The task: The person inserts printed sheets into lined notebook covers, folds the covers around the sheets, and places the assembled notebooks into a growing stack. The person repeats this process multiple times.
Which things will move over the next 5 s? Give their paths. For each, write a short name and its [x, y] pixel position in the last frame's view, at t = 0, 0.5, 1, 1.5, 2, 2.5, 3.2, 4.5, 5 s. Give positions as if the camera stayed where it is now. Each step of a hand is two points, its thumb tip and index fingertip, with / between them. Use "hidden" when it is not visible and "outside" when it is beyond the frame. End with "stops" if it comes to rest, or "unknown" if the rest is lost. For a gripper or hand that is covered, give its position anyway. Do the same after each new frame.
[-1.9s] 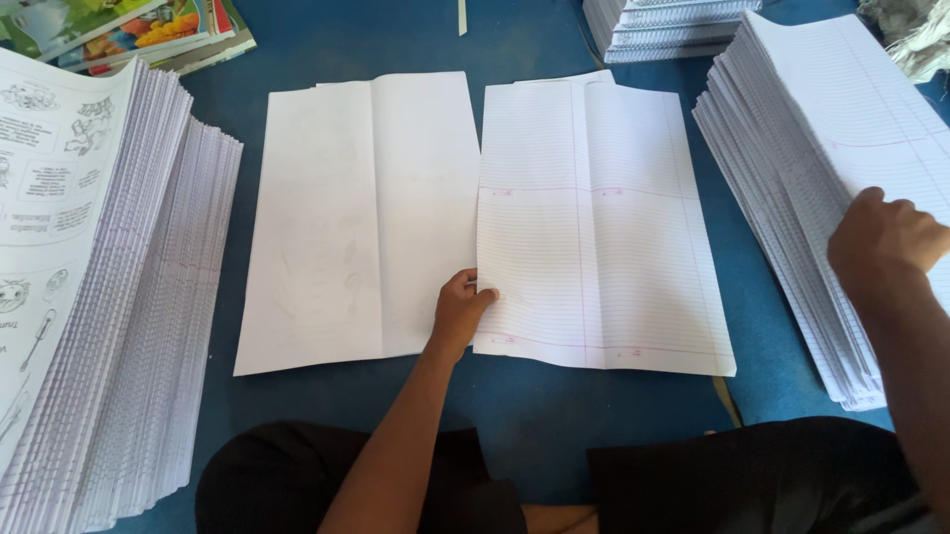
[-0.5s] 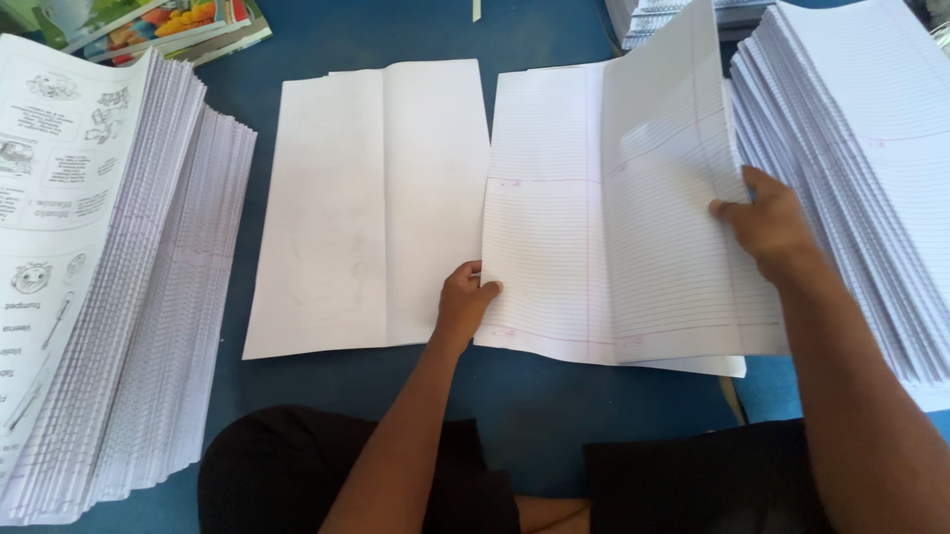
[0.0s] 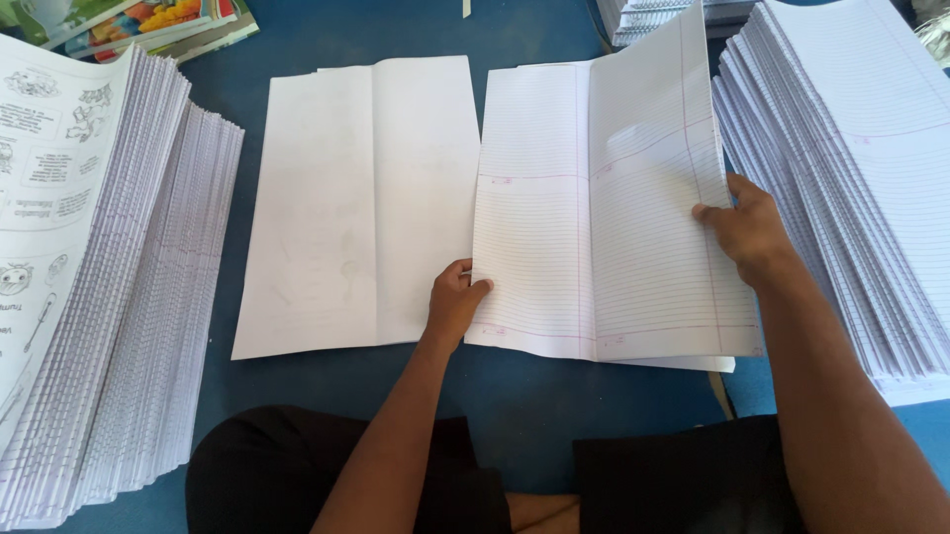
bundle of lined sheets: [594, 208] [597, 207] [622, 204] [652, 197] [653, 207] [644, 213] [644, 209] [626, 199] [522, 194]
left hand: [488, 281]/[484, 264] [491, 282]/[486, 265] [570, 249]/[572, 249] [659, 269]/[659, 278] [660, 273]/[667, 283] [566, 285]/[545, 255] [587, 280]/[588, 281] [542, 289]/[534, 285] [398, 277]/[397, 269]
right hand: [699, 209]/[717, 190] [701, 215]/[722, 196] [707, 225]/[720, 212] [710, 193]/[712, 213] [680, 232]/[702, 230] [685, 240]/[702, 239] [684, 239]/[704, 241] [664, 227]/[674, 211] [557, 236]/[563, 216]

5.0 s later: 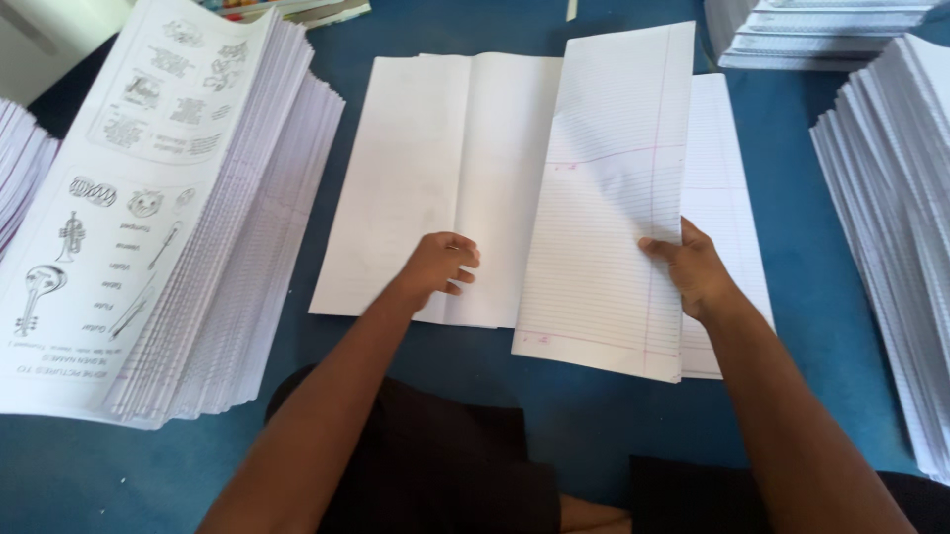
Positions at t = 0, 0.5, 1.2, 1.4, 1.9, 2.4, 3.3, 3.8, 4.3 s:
bundle of lined sheets: [612, 196] [547, 213] [545, 220] [545, 220] [546, 219] [540, 212] [502, 185] [526, 223] [540, 327]
printed sheet with instrument pictures: [457, 187] [457, 187] [446, 187] [445, 187] [445, 187] [441, 183] [435, 191] [494, 166] [516, 180]
left hand: [477, 259]/[474, 252] [360, 260]/[338, 248] [330, 262]/[319, 262] [327, 258]/[318, 257] [337, 241]/[330, 254] [349, 222]/[358, 232] [400, 213]/[413, 224] [473, 244]/[483, 252] [490, 242]/[513, 266]
right hand: [642, 241]/[648, 224] [576, 250]/[582, 237] [573, 260]/[579, 251] [574, 259]/[578, 252] [574, 258]/[580, 250] [570, 243]/[577, 231] [533, 208]/[539, 197] [532, 203]/[539, 201] [528, 203]/[536, 210]

